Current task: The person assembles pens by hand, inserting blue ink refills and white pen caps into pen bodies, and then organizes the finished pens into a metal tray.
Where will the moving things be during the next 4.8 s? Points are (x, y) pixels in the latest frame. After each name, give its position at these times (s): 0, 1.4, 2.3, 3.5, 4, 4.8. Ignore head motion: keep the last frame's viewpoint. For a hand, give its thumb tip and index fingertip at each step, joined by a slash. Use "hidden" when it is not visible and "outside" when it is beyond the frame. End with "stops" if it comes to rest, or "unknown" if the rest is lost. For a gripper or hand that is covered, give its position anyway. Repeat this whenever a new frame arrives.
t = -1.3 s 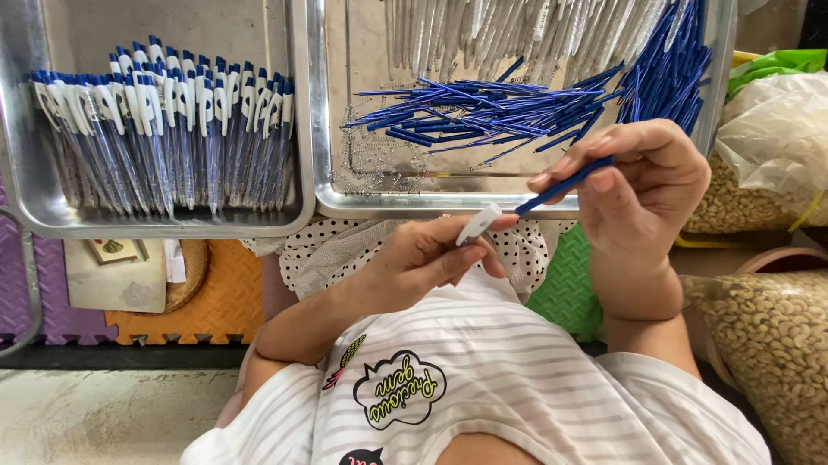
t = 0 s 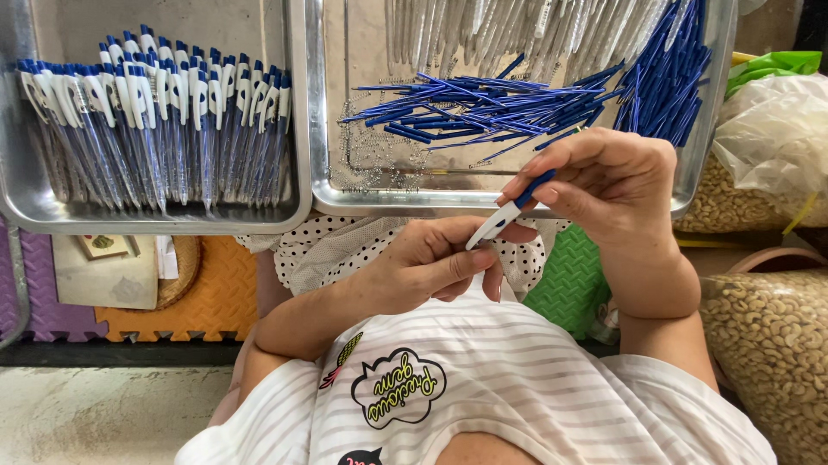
clear pen barrel with white clip: (481, 234) (486, 219) (475, 199) (462, 174) (65, 71) hidden
blue pen plunger: (534, 187) hidden (509, 152) (485, 135) (5, 26) hidden
left hand: (488, 255)/(527, 234) (492, 243)/(519, 229) (480, 220)/(511, 201) (461, 201)/(486, 176) (94, 86)/(75, 61) (133, 146)/(111, 114)
right hand: (535, 189)/(533, 170) (531, 164)/(451, 189) (543, 111)/(439, 179) (448, 185)/(479, 95) (570, 154)/(611, 121) (573, 151)/(600, 120)

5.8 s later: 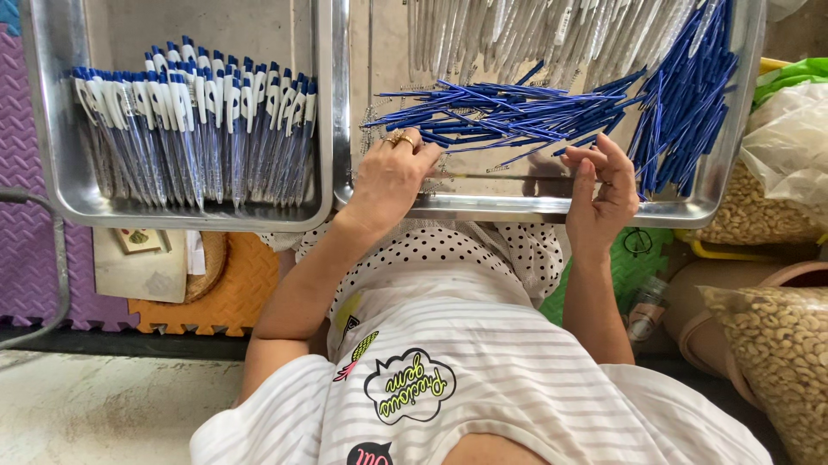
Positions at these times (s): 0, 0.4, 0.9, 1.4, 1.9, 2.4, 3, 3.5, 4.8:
thin blue ink refill: hidden hidden hidden (644, 178) (557, 206) (510, 202) (503, 198) (637, 164) (624, 164)
left hand: (430, 168)/(423, 161) (426, 159)/(425, 162) (408, 156)/(417, 147) (438, 204)/(446, 188) (460, 221)/(462, 210) (458, 213)/(463, 208) (486, 229)/(489, 191) (415, 35)/(421, 29) (462, 27)/outside
right hand: (585, 161)/(600, 136) (536, 169)/(529, 160) (543, 152)/(537, 143) (625, 185)/(610, 179) (539, 214)/(531, 202) (497, 226)/(497, 159) (530, 192)/(517, 184) (653, 159)/(651, 151) (646, 159)/(641, 153)

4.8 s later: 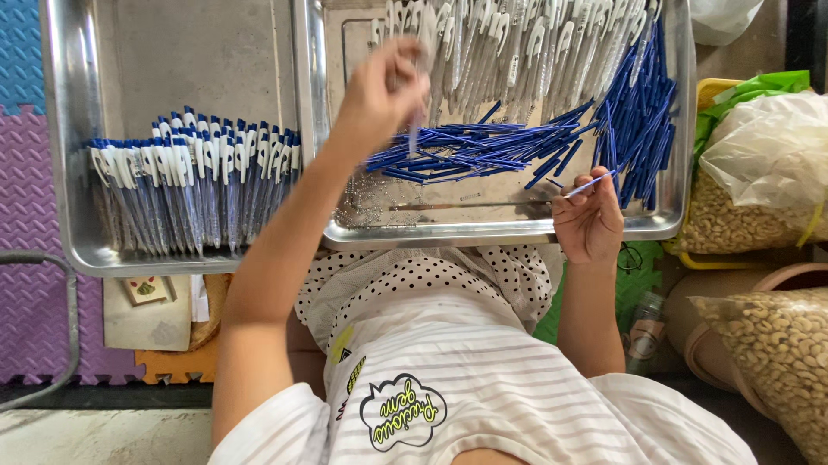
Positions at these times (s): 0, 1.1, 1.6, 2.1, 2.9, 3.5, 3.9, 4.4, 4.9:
thin blue ink refill: (585, 186) (522, 194) (509, 182) (480, 177) hidden hidden hidden hidden hidden
clear pen barrel with white clip: (420, 80) (432, 247) (441, 238) (444, 221) (466, 217) (410, 198) (365, 218) (409, 205) (426, 170)
left hand: (420, 83)/(425, 57) (427, 256)/(454, 242) (436, 245)/(464, 236) (439, 230)/(466, 221) (461, 210)/(505, 207) (411, 205)/(448, 181) (360, 217)/(386, 189) (408, 218)/(429, 195) (445, 182)/(453, 164)
right hand: (604, 180)/(598, 175) (554, 182)/(544, 172) (521, 165)/(518, 159) (476, 189)/(489, 137) (534, 191)/(505, 129) (612, 169)/(596, 125) (506, 180)/(501, 183) (513, 189)/(515, 182) (510, 202)/(515, 192)

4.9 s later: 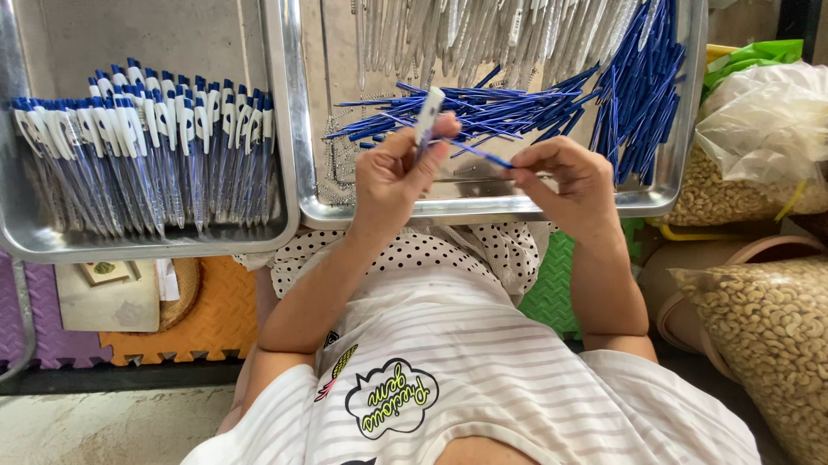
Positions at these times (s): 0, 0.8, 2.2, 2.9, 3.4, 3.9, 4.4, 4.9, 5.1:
clear pen barrel with white clip: (422, 136) (449, 172) (484, 213) (485, 217) (489, 213) (494, 213) (499, 210) stops
blue pen plunger: (507, 164) (516, 187) (549, 157) (538, 161) (534, 171) (538, 175) (545, 166) (550, 165) (552, 172)
left hand: (444, 149)/(452, 128) (477, 195)/(478, 181) (492, 236)/(521, 217) (491, 241)/(523, 231) (491, 238)/(525, 233) (498, 241)/(529, 232) (501, 240)/(535, 229) stops
right hand: (511, 172)/(517, 161) (518, 195)/(514, 176) (563, 140)/(549, 133) (540, 153)/(529, 146) (543, 170)/(514, 152) (547, 154)/(513, 166) (559, 152)/(541, 153) (564, 152)/(557, 154) (576, 174)/(554, 167)

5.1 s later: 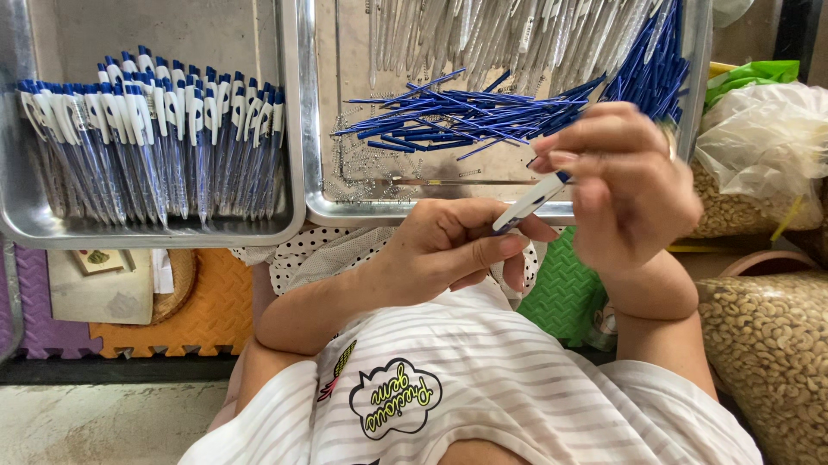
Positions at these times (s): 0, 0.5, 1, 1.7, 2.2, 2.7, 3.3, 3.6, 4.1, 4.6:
clear pen barrel with white clip: (514, 214) (501, 202) (497, 190) (476, 178) (451, 151) (150, 137) hidden hidden hidden hidden
blue pen plunger: (565, 176) (549, 169) (540, 151) (509, 141) (477, 101) (134, 88) hidden hidden hidden hidden
left hand: (516, 241)/(550, 232) (485, 213)/(506, 185) (501, 212)/(519, 190) (470, 198)/(495, 182) (452, 172)/(462, 135) (166, 140)/(142, 121) (269, 130)/(265, 134) (358, 130)/(363, 142) (389, 151)/(384, 144) (409, 183)/(404, 171)
right hand: (591, 178)/(569, 171) (472, 212)/(458, 166) (562, 116)/(457, 169) (449, 184)/(441, 136) (484, 195)/(491, 96) (555, 157)/(567, 134) (547, 155)/(554, 137) (546, 159)/(549, 138) (517, 162)/(511, 150) (421, 172)/(421, 167)

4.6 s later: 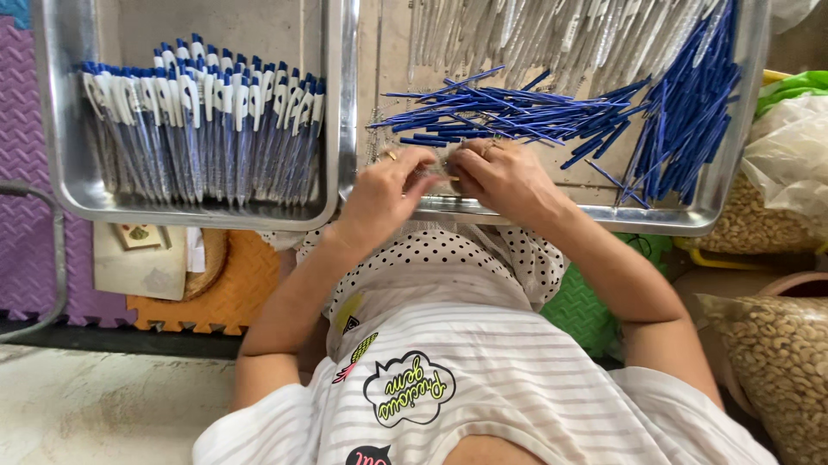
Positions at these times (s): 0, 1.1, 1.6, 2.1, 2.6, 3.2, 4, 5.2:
thin blue ink refill: hidden hidden hidden hidden (478, 154) (596, 193) (555, 201) (590, 178)
small metal spring: hidden hidden (474, 199) (435, 181) (452, 196) (478, 219) (489, 209) (548, 181)
left hand: (440, 180)/(436, 167) (424, 170)/(427, 168) (473, 204)/(476, 182) (431, 186)/(430, 170) (466, 182)/(467, 168) (470, 221)/(473, 206) (481, 218)/(486, 209) (419, 12)/outside
right hand: (453, 169)/(453, 164) (502, 150)/(500, 138) (487, 199)/(485, 192) (507, 65)/(499, 58) (507, 169)/(503, 163) (610, 199)/(601, 190) (566, 203)/(558, 195) (605, 172)/(600, 166)

